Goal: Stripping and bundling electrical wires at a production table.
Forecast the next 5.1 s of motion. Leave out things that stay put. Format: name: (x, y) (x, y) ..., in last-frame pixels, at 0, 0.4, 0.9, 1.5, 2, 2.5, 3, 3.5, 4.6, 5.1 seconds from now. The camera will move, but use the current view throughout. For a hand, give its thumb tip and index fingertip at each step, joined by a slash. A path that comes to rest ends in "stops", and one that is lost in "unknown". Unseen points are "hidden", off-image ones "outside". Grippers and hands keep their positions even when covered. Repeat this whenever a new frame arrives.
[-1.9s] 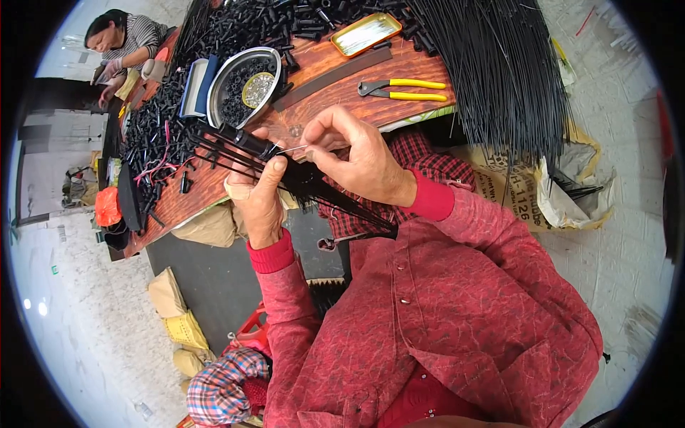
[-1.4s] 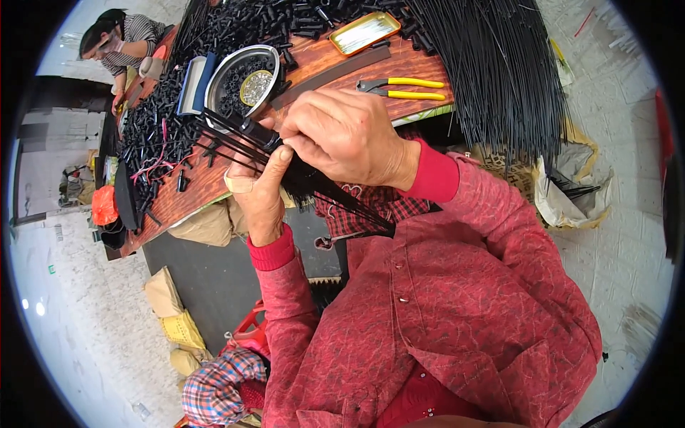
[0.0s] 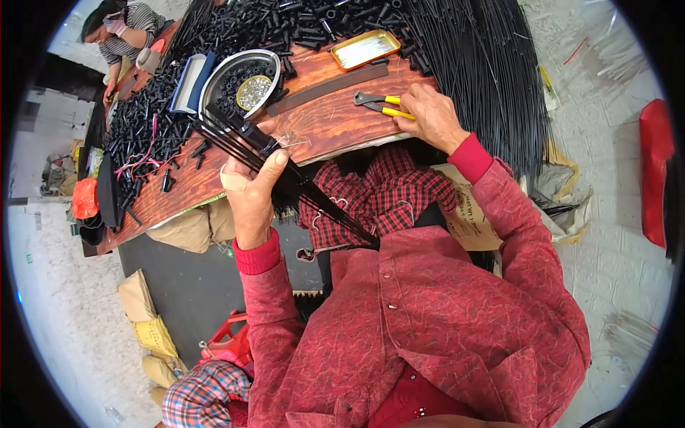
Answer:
bundle of black umbrella ribs with plastic hub: (284, 177) (286, 166) (295, 168) (296, 168) (291, 179) (295, 181) (298, 182) (291, 181) stops
yellow-handled cutting pliers: (390, 105) (378, 119) (351, 118) (351, 118) (352, 133) (367, 135) (387, 154) (370, 136) (359, 152) (357, 152)
left hand: (284, 152)/(269, 127) (292, 147)/(282, 127) (305, 148)/(294, 130) (306, 149)/(297, 133) (305, 161)/(292, 131) (312, 169)/(300, 140) (315, 168)/(301, 140) (305, 158)/(291, 137) (303, 170)/(288, 139) (300, 169)/(285, 138)
right hand: (402, 116)/(409, 105) (383, 135)/(384, 142) (384, 134)/(367, 114) (375, 125)/(380, 102) (355, 148)/(387, 145) (359, 150)/(408, 151) (382, 173)/(422, 179) (404, 154)/(389, 108) (392, 125)/(411, 180) (393, 161)/(390, 133)

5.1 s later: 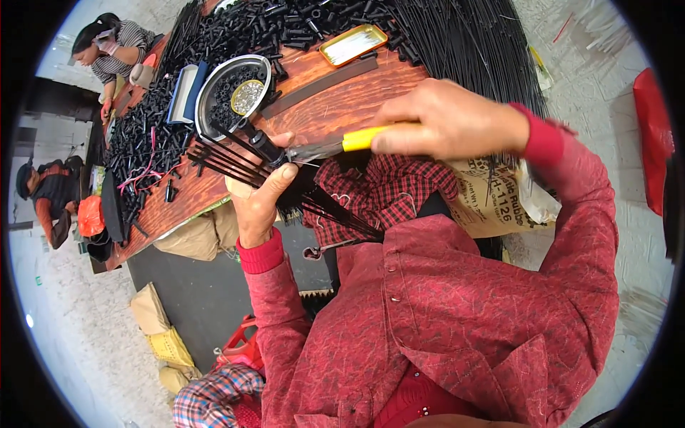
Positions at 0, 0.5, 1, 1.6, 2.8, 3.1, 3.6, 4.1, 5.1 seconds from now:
yellow-handled cutting pliers: (347, 142) (356, 149) (347, 157) (347, 153) (293, 127) (289, 115) (298, 114) (345, 145) (342, 144)
right hand: (384, 149)/(381, 123) (368, 121)/(395, 175) (363, 155)/(384, 177) (370, 162)/(363, 170) (316, 181)/(309, 146) (305, 165)/(304, 127) (308, 161)/(293, 123) (367, 156)/(350, 152) (379, 153)/(347, 136)

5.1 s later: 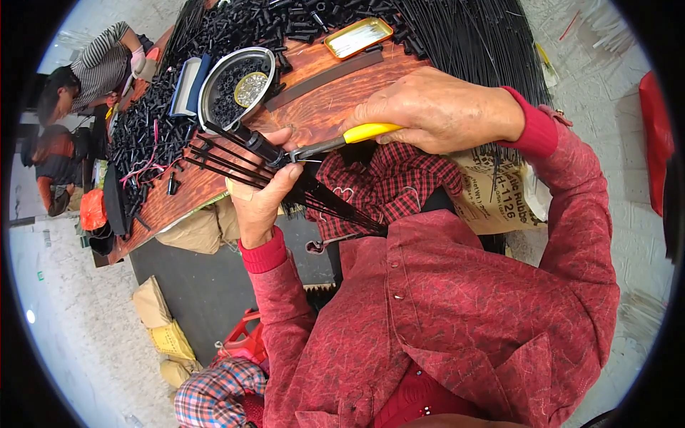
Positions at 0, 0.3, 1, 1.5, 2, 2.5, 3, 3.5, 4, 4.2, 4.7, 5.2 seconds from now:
bundle of black umbrella ribs with plastic hub: (285, 180) (283, 173) (302, 158) (304, 172) (297, 160) (295, 166) (297, 165) (288, 172) stops
yellow-handled cutting pliers: (348, 137) (348, 139) (359, 126) (361, 162) (358, 137) (359, 157) (360, 139) (358, 151) (352, 152) (354, 153) (355, 150) (350, 146)
left hand: (299, 165)/(278, 130) (291, 169)/(269, 133) (295, 145)/(302, 128) (296, 154)/(303, 137) (292, 149)/(299, 125) (291, 160)/(299, 131) (298, 155)/(299, 127) (298, 169)/(301, 136) (286, 163)/(292, 132) (288, 163)/(295, 132) (288, 161)/(296, 129) (282, 163)/(294, 131)
right hand: (386, 147)/(353, 129) (379, 152)/(357, 134) (383, 146)/(366, 121) (378, 167)/(379, 197) (387, 161)/(375, 123) (382, 134)/(384, 197) (384, 162)/(373, 125) (378, 143)/(387, 171) (371, 141)/(378, 175) (372, 131)/(382, 187) (397, 177)/(385, 186) (381, 161)/(358, 158)

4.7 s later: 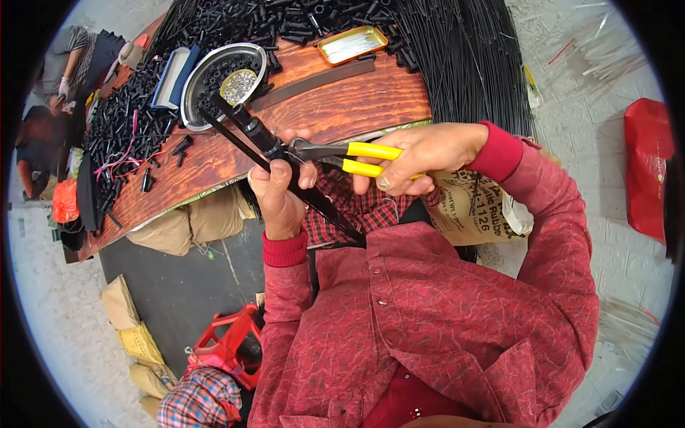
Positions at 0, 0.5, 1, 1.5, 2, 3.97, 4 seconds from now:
yellow-handled cutting pliers: (347, 157) (343, 153) (342, 147) (332, 158) (327, 162) (332, 140) (332, 140)
left hand: (276, 165)/(286, 131) (270, 166)/(283, 133) (270, 162)/(284, 128) (256, 161)/(273, 130) (253, 161)/(269, 130) (253, 151)/(278, 123) (252, 151)/(279, 123)
right hand: (389, 188)/(374, 195) (375, 170)/(348, 165) (381, 164)/(351, 160) (350, 177)/(343, 181) (336, 179)/(334, 186) (362, 157)/(355, 162) (364, 157)/(356, 163)

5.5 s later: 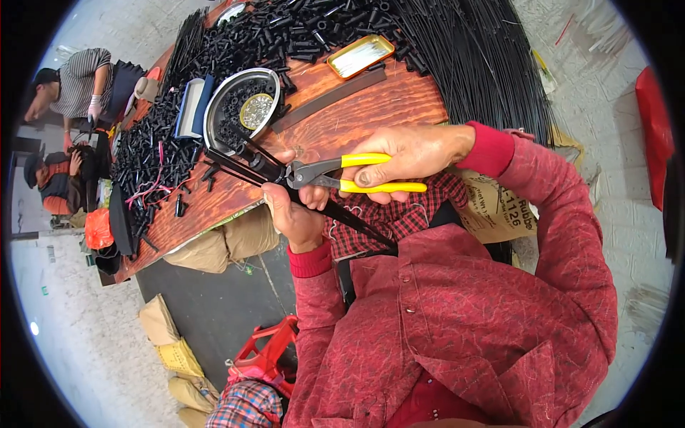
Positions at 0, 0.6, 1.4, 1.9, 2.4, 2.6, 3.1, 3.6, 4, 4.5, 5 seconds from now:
bundle of black umbrella ribs with plastic hub: (293, 193) (292, 201) (296, 204) (298, 201) (305, 194) (305, 195) (305, 193) (307, 193) (310, 190) stops
yellow-handled cutting pliers: (342, 173) (341, 177) (346, 191) (358, 223) (372, 190) (369, 184) (364, 176) (369, 165) (369, 149) (377, 147) (368, 146)
left hand: (257, 186)/(286, 153) (264, 186)/(274, 158) (269, 194)/(274, 169) (280, 205)/(298, 174) (283, 190)/(303, 165) (285, 188)/(301, 162) (287, 182)/(295, 156) (287, 180)/(298, 154) (291, 181)/(304, 154) (285, 173)/(301, 147) (283, 166)/(286, 143)
right hand: (358, 184)/(352, 193) (358, 188)/(349, 198) (356, 202)/(351, 217) (375, 219)/(355, 259) (397, 207)/(381, 221) (397, 200)/(378, 208) (393, 193)/(375, 200) (394, 177)/(385, 184) (397, 160)/(396, 169) (407, 159)/(390, 165) (398, 161)/(382, 167)

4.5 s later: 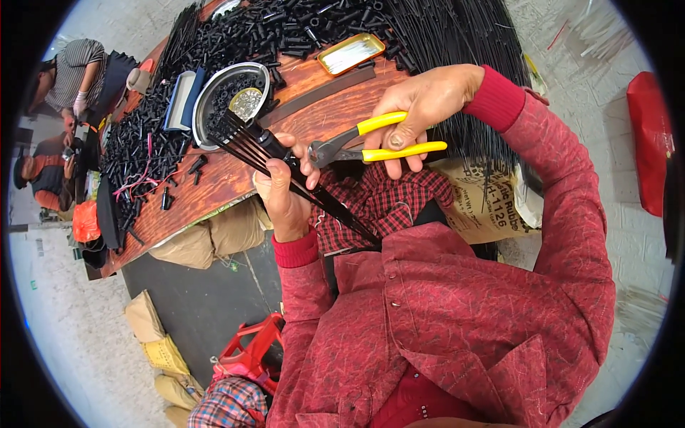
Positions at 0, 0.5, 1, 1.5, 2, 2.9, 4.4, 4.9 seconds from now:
bundle of black umbrella ribs with plastic hub: (293, 178) (291, 179) (287, 192) (283, 190) (255, 191) (242, 196) (257, 197) (279, 189)
yellow-handled cutting pliers: (362, 141) (353, 139) (351, 142) (354, 64) (251, 100) (241, 116) (244, 101) (287, 150)
left hand: (270, 164)/(287, 140) (268, 158)/(272, 136) (257, 168)/(270, 151) (241, 172)/(258, 149) (225, 184)/(238, 163) (214, 186)/(228, 169) (240, 180)/(246, 162) (275, 157)/(272, 146)
right hand: (390, 152)/(375, 160) (382, 154)/(366, 161) (376, 161)/(352, 165) (336, 88)/(345, 87) (263, 98)/(260, 94) (248, 115)/(248, 108) (238, 111)/(246, 105) (288, 157)/(280, 135)

